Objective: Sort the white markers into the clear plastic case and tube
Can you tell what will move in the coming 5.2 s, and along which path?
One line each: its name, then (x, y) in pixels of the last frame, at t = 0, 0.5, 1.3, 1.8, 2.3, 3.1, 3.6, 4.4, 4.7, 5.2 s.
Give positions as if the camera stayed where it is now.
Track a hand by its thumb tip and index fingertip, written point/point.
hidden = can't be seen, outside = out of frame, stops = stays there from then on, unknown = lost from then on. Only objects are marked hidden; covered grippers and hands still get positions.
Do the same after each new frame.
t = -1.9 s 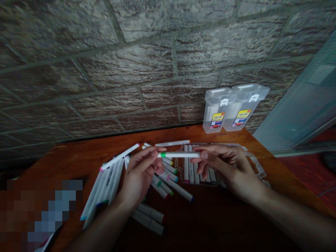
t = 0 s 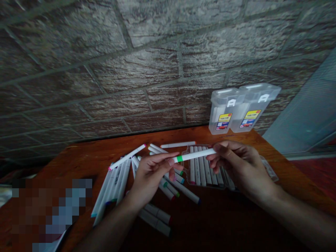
white marker with green band: (192, 155) (197, 166) (199, 177) (196, 173) (193, 170) (185, 162) (185, 162) (188, 156) (190, 154) (191, 155)
left hand: (175, 160)/(179, 154) (184, 166)/(187, 163) (189, 179)/(193, 178) (185, 172)/(189, 171) (186, 170)/(187, 169) (176, 160)/(176, 164) (175, 159)/(176, 165) (172, 157)/(177, 154) (166, 157)/(176, 149) (168, 158)/(178, 150)
right hand: (214, 146)/(212, 154) (198, 167)/(200, 165) (195, 179)/(198, 180) (195, 178)/(195, 174) (196, 175)/(194, 171) (204, 161)/(201, 169) (203, 163)/(197, 161) (207, 151)/(205, 155) (209, 148)/(209, 151) (208, 148)/(208, 153)

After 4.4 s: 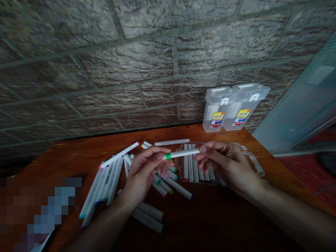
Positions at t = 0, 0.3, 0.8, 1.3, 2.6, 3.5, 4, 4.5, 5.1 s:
white marker with green band: (181, 153) (184, 152) (185, 152) (185, 153) (192, 169) (183, 158) (180, 155) stops
left hand: (165, 154)/(171, 151) (159, 154)/(170, 147) (161, 156)/(172, 148) (164, 155)/(172, 149) (183, 173)/(184, 171) (169, 155)/(172, 155) (165, 152)/(169, 152) stops
right hand: (200, 148)/(199, 152) (202, 145)/(202, 149) (201, 145)/(201, 150) (203, 144)/(202, 149) (187, 173)/(201, 172) (193, 161)/(194, 159) (196, 158)/(189, 154) (200, 155)/(188, 153) (198, 157)/(193, 152)

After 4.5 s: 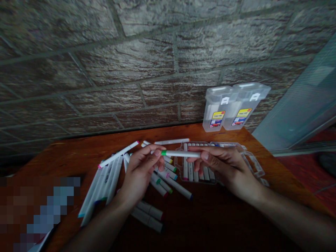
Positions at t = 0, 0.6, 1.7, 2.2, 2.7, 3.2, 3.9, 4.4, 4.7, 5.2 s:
white marker with green band: (178, 153) (180, 154) (187, 151) (186, 151) (185, 152) (187, 158) (192, 171) (191, 173) (189, 171) (187, 168)
left hand: (162, 150)/(166, 150) (163, 150)/(169, 150) (166, 158)/(173, 143) (165, 153)/(172, 148) (170, 158)/(173, 150) (175, 159)/(175, 157) (182, 175)/(186, 173) (183, 175)/(186, 174) (182, 173)/(184, 171) (181, 169)/(182, 166)
right hand: (200, 154)/(188, 152) (197, 156)/(193, 152) (203, 144)/(203, 149) (203, 144)/(203, 151) (202, 144)/(202, 153) (192, 158)/(195, 157) (187, 175)/(190, 174) (189, 178)/(188, 176) (189, 176)/(186, 174) (189, 173)/(187, 170)

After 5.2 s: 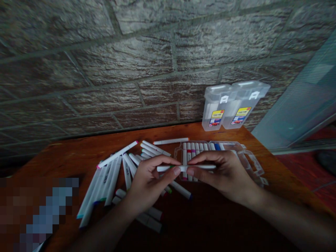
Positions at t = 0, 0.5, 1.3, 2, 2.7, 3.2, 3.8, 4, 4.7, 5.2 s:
white marker with green band: (186, 168) (177, 159) (176, 159) (178, 157) (183, 151) (184, 151) (186, 158) (187, 161) (191, 168) (190, 167)
left hand: (180, 168)/(181, 166) (169, 157)/(169, 158) (167, 156)/(167, 158) (169, 154)/(170, 157) (159, 155)/(172, 147) (162, 154)/(172, 147) (174, 160)/(177, 155) (178, 165)/(178, 161) (180, 174)/(186, 170) (180, 171)/(184, 168)
right hand: (188, 173)/(186, 170) (193, 161)/(191, 159) (198, 159)/(195, 168) (194, 158)/(191, 157) (200, 143)/(201, 147) (200, 143)/(201, 147) (191, 157)/(193, 157) (190, 162)/(193, 162) (187, 174)/(195, 171) (186, 171)/(193, 171)

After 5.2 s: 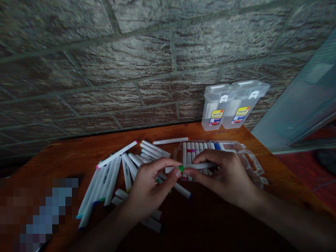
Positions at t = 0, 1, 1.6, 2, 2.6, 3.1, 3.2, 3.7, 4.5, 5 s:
white marker with green band: (190, 167) (178, 156) (177, 155) (179, 153) (183, 150) (185, 149) (185, 149) (188, 158) (190, 170) (189, 170)
left hand: (180, 171)/(184, 168) (163, 151)/(167, 153) (161, 151)/(166, 152) (158, 150)/(166, 149) (159, 153)/(171, 144) (164, 155)/(172, 144) (164, 154)/(171, 144) (174, 160)/(177, 154) (181, 173)/(185, 173) (181, 173)/(181, 174)
right hand: (186, 171)/(193, 171) (192, 158)/(190, 159) (196, 156)/(193, 162) (199, 149)/(194, 157) (201, 141)/(201, 147) (202, 139)/(203, 147) (203, 140)/(203, 147) (190, 160)/(190, 158) (185, 174)/(193, 174) (186, 172)/(190, 173)

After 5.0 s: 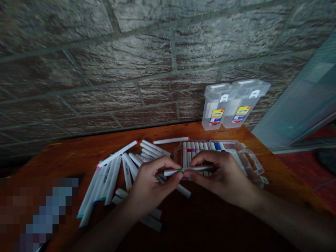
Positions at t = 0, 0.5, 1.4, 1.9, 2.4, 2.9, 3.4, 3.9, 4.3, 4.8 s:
white marker with green band: (189, 169) (186, 165) (175, 156) (171, 158) (172, 164) (183, 176) (191, 193) (192, 193) (189, 189) (175, 159)
left hand: (181, 173)/(181, 174) (176, 163)/(175, 166) (160, 147)/(158, 155) (160, 145)/(157, 151) (164, 154)/(170, 148) (180, 181)/(190, 168) (184, 192)/(201, 186) (185, 194)/(202, 188) (182, 190)/(196, 182) (158, 151)/(161, 144)
right hand: (186, 172)/(191, 173) (186, 171)/(190, 169) (195, 164)/(186, 155) (192, 173)/(181, 161) (180, 189)/(182, 190) (184, 184)/(180, 184) (187, 176)/(181, 171) (188, 176)/(182, 172) (187, 177)/(182, 173) (189, 171)/(186, 173)

